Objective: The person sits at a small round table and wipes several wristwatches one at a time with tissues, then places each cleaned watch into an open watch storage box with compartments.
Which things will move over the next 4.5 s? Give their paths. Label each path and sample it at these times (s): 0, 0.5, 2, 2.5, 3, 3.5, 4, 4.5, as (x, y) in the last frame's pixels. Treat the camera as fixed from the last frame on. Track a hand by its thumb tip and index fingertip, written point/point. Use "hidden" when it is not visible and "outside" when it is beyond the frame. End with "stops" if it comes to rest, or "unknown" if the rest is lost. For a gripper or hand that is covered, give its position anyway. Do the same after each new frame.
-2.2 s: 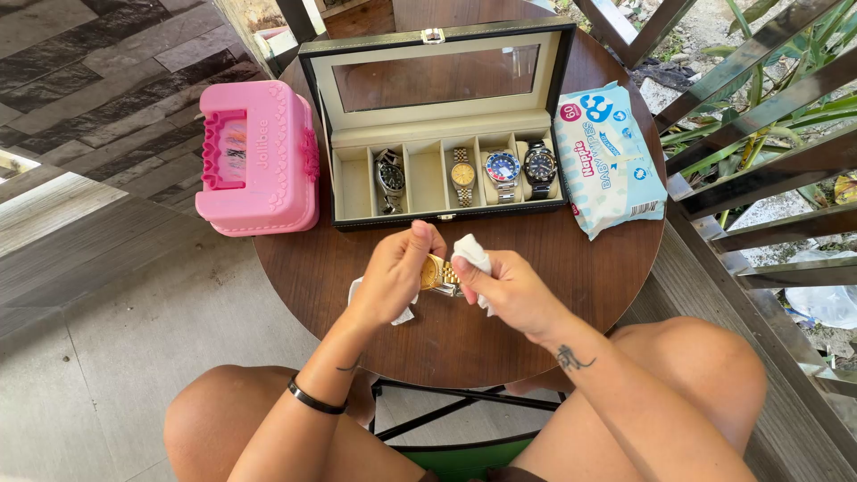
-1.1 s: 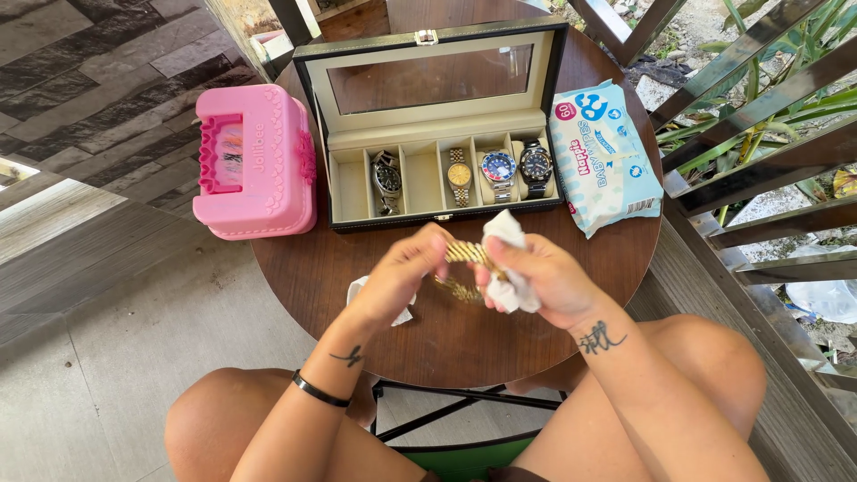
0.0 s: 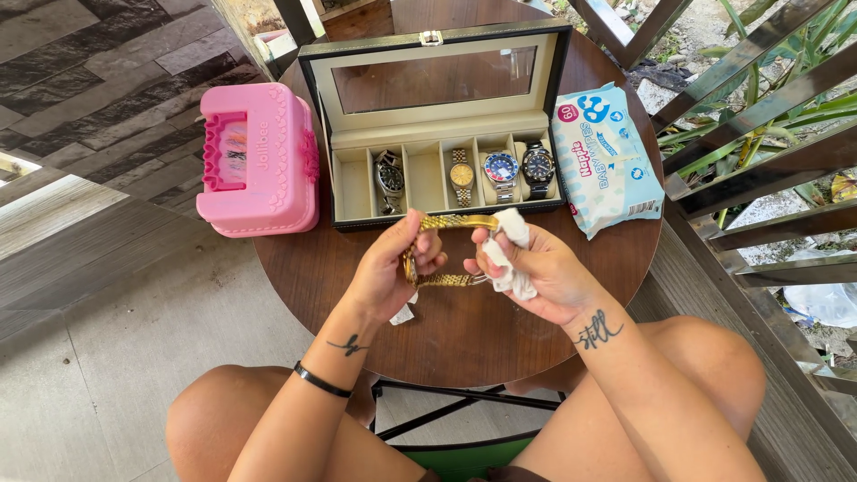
large gold wristwatch: (445, 245) (437, 229) (491, 256) (471, 247) (484, 264) (480, 266) (484, 260) (487, 278)
white cleaning wipe: (510, 254) (512, 218) (491, 235) (480, 230) (486, 231) (482, 234) (492, 226) (490, 250)
left hand: (410, 207)/(420, 243) (437, 257)/(439, 181) (478, 303)/(480, 222) (477, 268)/(444, 229) (490, 281)/(457, 240) (484, 279)/(449, 242) (488, 282)/(453, 245) (467, 277)/(459, 215)
right hand: (508, 241)/(489, 247) (514, 207)/(519, 192) (500, 210)/(498, 216) (486, 230)/(470, 223) (475, 233)/(472, 227) (469, 233)/(467, 230) (486, 222)/(478, 224) (479, 223)/(482, 268)

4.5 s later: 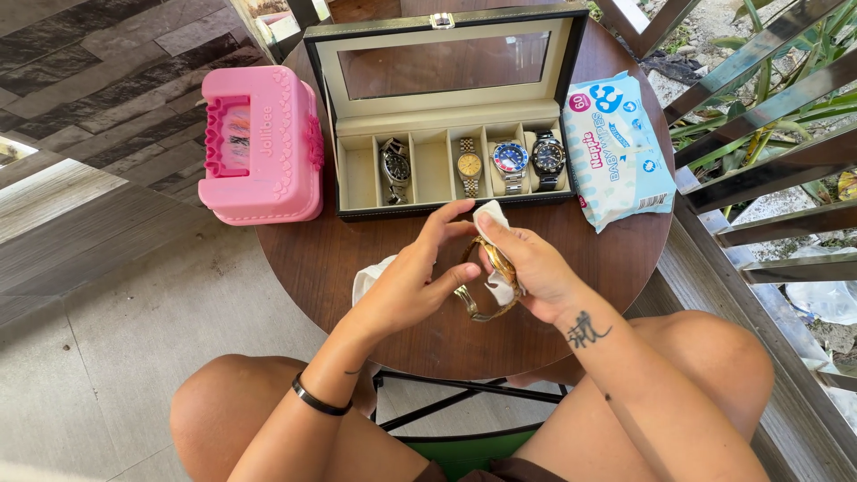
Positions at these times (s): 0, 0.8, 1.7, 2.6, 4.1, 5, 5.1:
large gold wristwatch: (493, 272) (457, 234) (462, 234) (467, 246) (471, 261) (471, 257) (480, 252)
white cleaning wipe: (495, 244) (496, 266) (505, 231) (469, 226) (464, 226) (464, 230) (471, 222)
left hand: (473, 270)/(465, 207) (430, 221)/(436, 209) (478, 267)/(457, 201) (483, 278)/(463, 211) (473, 289)/(438, 221) (485, 274)/(476, 232) (485, 274)/(470, 225)
right hand: (485, 215)/(486, 261) (497, 250)/(481, 245) (527, 205)/(480, 215) (493, 221)/(483, 222) (479, 235)/(472, 223) (475, 244)/(473, 225) (488, 223)/(476, 216)

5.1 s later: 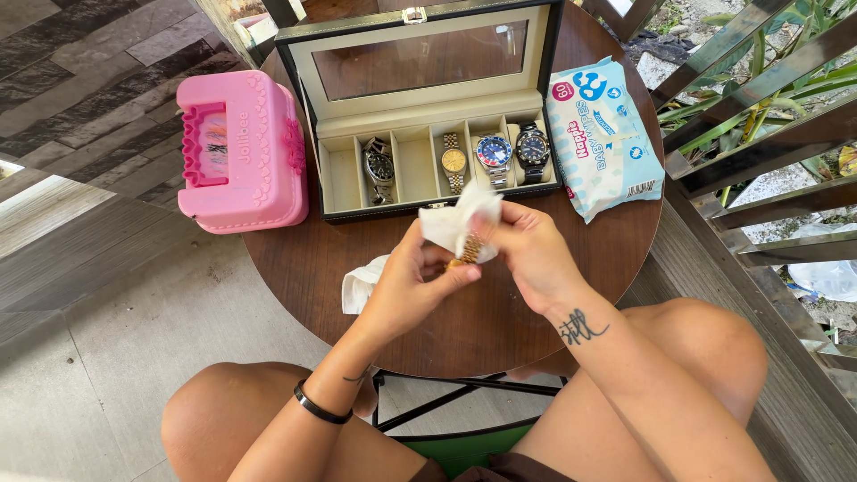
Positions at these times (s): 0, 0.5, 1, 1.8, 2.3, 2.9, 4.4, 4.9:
large gold wristwatch: (469, 250) (493, 266) (476, 255) (446, 234) (451, 233) (465, 253) (329, 168) (335, 178)
white cleaning wipe: (459, 220) (487, 216) (474, 214) (474, 218) (461, 236) (467, 234) (453, 160) (422, 129)
left hand: (474, 272)/(458, 223) (496, 295)/(490, 268) (487, 293)/(492, 236) (451, 261)/(444, 204) (464, 274)/(463, 220) (473, 280)/(462, 214) (356, 190)/(336, 142) (313, 171)/(310, 129)
right hand: (476, 220)/(465, 213) (512, 189)/(495, 198) (509, 182)/(480, 201) (494, 234)/(487, 221) (445, 244)/(453, 227) (473, 216)/(466, 229) (462, 150)/(468, 139) (428, 153)/(428, 160)

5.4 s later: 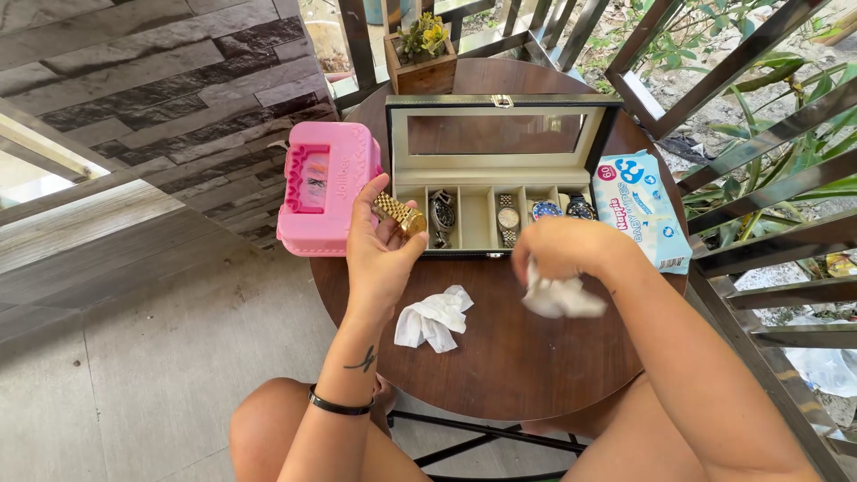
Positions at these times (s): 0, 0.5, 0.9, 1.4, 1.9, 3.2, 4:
large gold wristwatch: (402, 216) (427, 212) (476, 229) (474, 177) (469, 224) (501, 259) (513, 251)
white cleaning wipe: (558, 295) (480, 236) (505, 303) (534, 291) (511, 304) (530, 309) (530, 309)
left hand: (421, 234)/(386, 182) (436, 237)/(420, 180) (481, 229)/(463, 177) (482, 182)/(487, 155) (471, 183)/(482, 178) (504, 267)/(496, 237) (527, 273)/(508, 252)
right hand: (555, 269)/(532, 278) (490, 242)/(481, 240) (478, 278)/(472, 264) (517, 276)/(512, 249) (516, 301)/(522, 290) (519, 268)/(518, 250) (530, 250)/(531, 231)

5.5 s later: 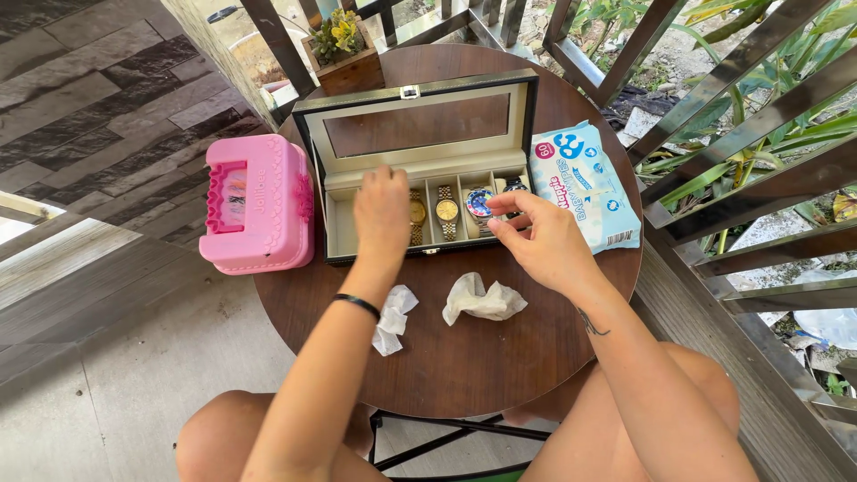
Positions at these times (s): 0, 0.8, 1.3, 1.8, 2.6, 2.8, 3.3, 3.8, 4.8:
white cleaning wipe: (482, 300) (481, 301) (487, 244) (532, 166) (391, 187) (390, 199) (388, 236) (369, 215) (399, 200)
silver wristwatch with black dial: (374, 213) (374, 213) (374, 213) (373, 204) (300, 268) (281, 263) (290, 256) stops
left hand: (396, 191)/(398, 182) (410, 227)/(407, 216) (388, 233)/(368, 204) (381, 218)/(370, 211) (342, 260)/(338, 243) (357, 275)/(345, 249) (354, 262)/(349, 249) (367, 265)/(355, 267) (364, 263)/(354, 268)
right hand: (492, 222)/(492, 202) (484, 277)/(483, 260) (490, 260)/(487, 235) (554, 160)/(544, 162) (391, 208)/(385, 202) (395, 211)/(390, 207) (385, 250)/(365, 244) (373, 214)/(367, 210) (403, 205)/(399, 200)

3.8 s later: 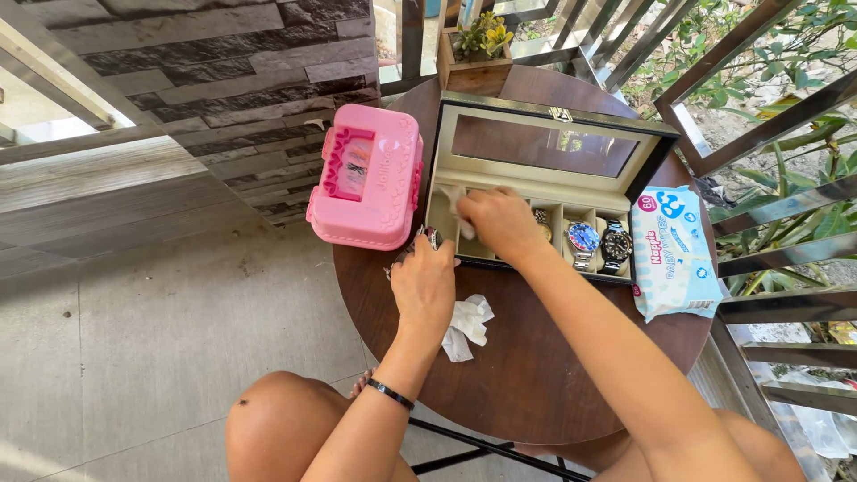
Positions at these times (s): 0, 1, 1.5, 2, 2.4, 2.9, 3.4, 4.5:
white cleaning wipe: (458, 210) (495, 204) (486, 206) (477, 208) (484, 230) (492, 259) (546, 168) (440, 204)
silver wristwatch with black dial: (426, 240) (426, 239) (428, 236) (429, 234) (429, 234) (429, 234) (433, 234) (384, 264)
left hand: (455, 260)/(444, 258) (452, 257)/(443, 259) (449, 255)/(444, 255) (453, 256)/(445, 254) (452, 253)/(444, 254) (448, 252)/(443, 256) (455, 256)/(446, 254) (436, 262)/(415, 244)
right hand: (473, 211)/(467, 206) (508, 212)/(505, 205) (483, 247)/(471, 250) (483, 208)/(473, 206) (492, 243)/(476, 232) (512, 247)/(511, 235) (527, 189)/(515, 174) (458, 223)/(445, 222)

